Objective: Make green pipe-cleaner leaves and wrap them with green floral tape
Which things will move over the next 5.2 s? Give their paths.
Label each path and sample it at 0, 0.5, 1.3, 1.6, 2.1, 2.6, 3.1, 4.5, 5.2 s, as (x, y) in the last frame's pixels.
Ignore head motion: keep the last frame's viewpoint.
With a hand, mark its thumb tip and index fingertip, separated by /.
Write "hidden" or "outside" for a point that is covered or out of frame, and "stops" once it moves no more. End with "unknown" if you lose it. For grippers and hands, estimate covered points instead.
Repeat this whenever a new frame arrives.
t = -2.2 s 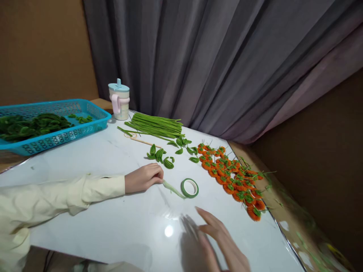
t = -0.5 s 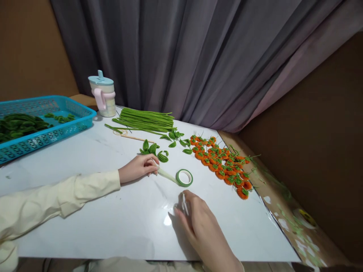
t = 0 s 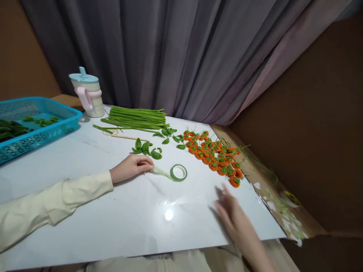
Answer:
green pipe-cleaner leaf: (145, 147) (145, 147) (145, 147) (145, 147) (145, 147) (145, 147) (145, 147) (144, 146) (137, 151)
left hand: (154, 166)/(153, 169) (156, 166)/(153, 167) (151, 163)/(154, 156) (150, 164)/(155, 155) (151, 161)/(148, 160) (151, 161)/(148, 160) (150, 160)/(148, 160) (139, 151)/(140, 153) (138, 141)/(139, 147)

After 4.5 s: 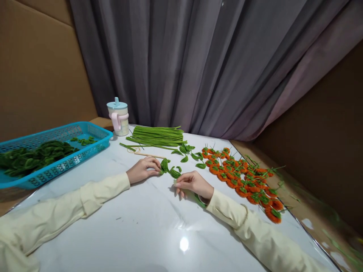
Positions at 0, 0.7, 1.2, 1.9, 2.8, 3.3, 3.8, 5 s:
green pipe-cleaner leaf: (164, 165) (157, 171) (162, 172) (172, 178) (174, 179) (173, 179) (172, 179) (175, 179)
left hand: (161, 171)/(160, 173) (160, 161)/(161, 167) (169, 171)/(167, 175) (172, 179)/(176, 178) (170, 179)/(179, 176) (172, 181)/(179, 176) (173, 178)/(177, 175) (174, 179)/(177, 179)
right hand: (176, 185)/(176, 188) (176, 186)/(177, 189) (178, 185)/(177, 188) (181, 177)/(180, 182) (180, 176)/(180, 178) (179, 177)/(180, 178) (179, 176)/(179, 178) (180, 180)/(180, 176)

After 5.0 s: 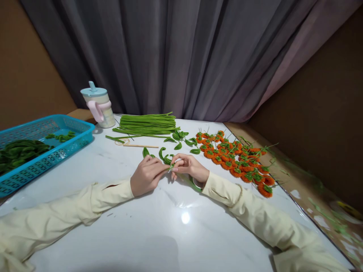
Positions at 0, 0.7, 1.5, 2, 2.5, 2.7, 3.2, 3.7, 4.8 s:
green pipe-cleaner leaf: (169, 168) (166, 168) (169, 166) (163, 166) (162, 167) (163, 168) (163, 171) (157, 175) (160, 178)
right hand: (173, 170)/(174, 165) (173, 165)/(174, 163) (173, 166)/(174, 163) (173, 171)/(173, 167) (172, 174)/(174, 171) (171, 173)/(174, 171) (170, 174)/(172, 171) (177, 173)/(169, 174) (173, 173)/(173, 172)

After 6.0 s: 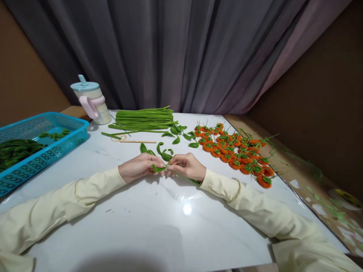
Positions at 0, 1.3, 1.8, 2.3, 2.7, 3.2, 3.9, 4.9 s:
left hand: (167, 166)/(166, 170) (164, 167)/(167, 168) (167, 169)/(167, 173) (168, 172)/(165, 177) (165, 168)/(167, 171) (167, 170)/(168, 173) (166, 172)/(163, 178) (164, 167)/(165, 173)
right hand: (168, 168)/(169, 168) (171, 168)/(170, 166) (169, 173)/(170, 172) (172, 176)/(170, 175) (172, 167)/(170, 169) (172, 174)/(173, 172) (171, 173)/(168, 178) (168, 173)/(169, 174)

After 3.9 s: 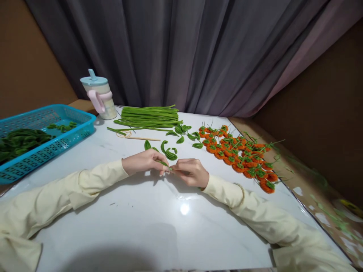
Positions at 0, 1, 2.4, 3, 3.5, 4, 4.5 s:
green pipe-cleaner leaf: (162, 163) hidden (158, 178) (161, 166) (161, 166) (160, 165) (155, 173)
left hand: (169, 169)/(166, 175) (167, 165)/(168, 170) (169, 174)/(167, 181) (167, 155)/(165, 165) (168, 164)/(170, 169) (168, 167)/(167, 172) (171, 167)/(167, 165)

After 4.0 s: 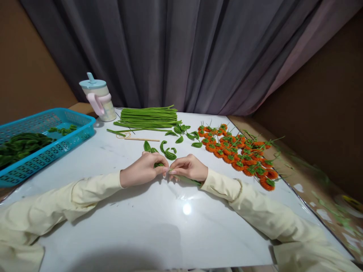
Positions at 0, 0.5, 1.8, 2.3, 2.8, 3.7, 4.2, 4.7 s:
green floral tape roll: (196, 181) hidden (197, 185) (197, 185) (199, 185) (199, 195) stops
green pipe-cleaner leaf: (159, 165) (155, 173) (158, 175) (153, 180) (156, 180) (157, 224) (157, 227) (158, 228)
left hand: (168, 167)/(167, 172) (170, 167)/(166, 165) (175, 168)/(169, 178) (178, 175)/(162, 183) (176, 169)/(164, 183) (176, 205)/(171, 217) (177, 208)/(165, 212) (176, 207)/(165, 214)
right hand: (171, 173)/(170, 174) (170, 172)/(168, 174) (174, 175)/(172, 174) (173, 178)/(172, 176) (175, 180)/(171, 179) (183, 213)/(181, 212) (186, 217)/(187, 210) (185, 215)/(187, 210)

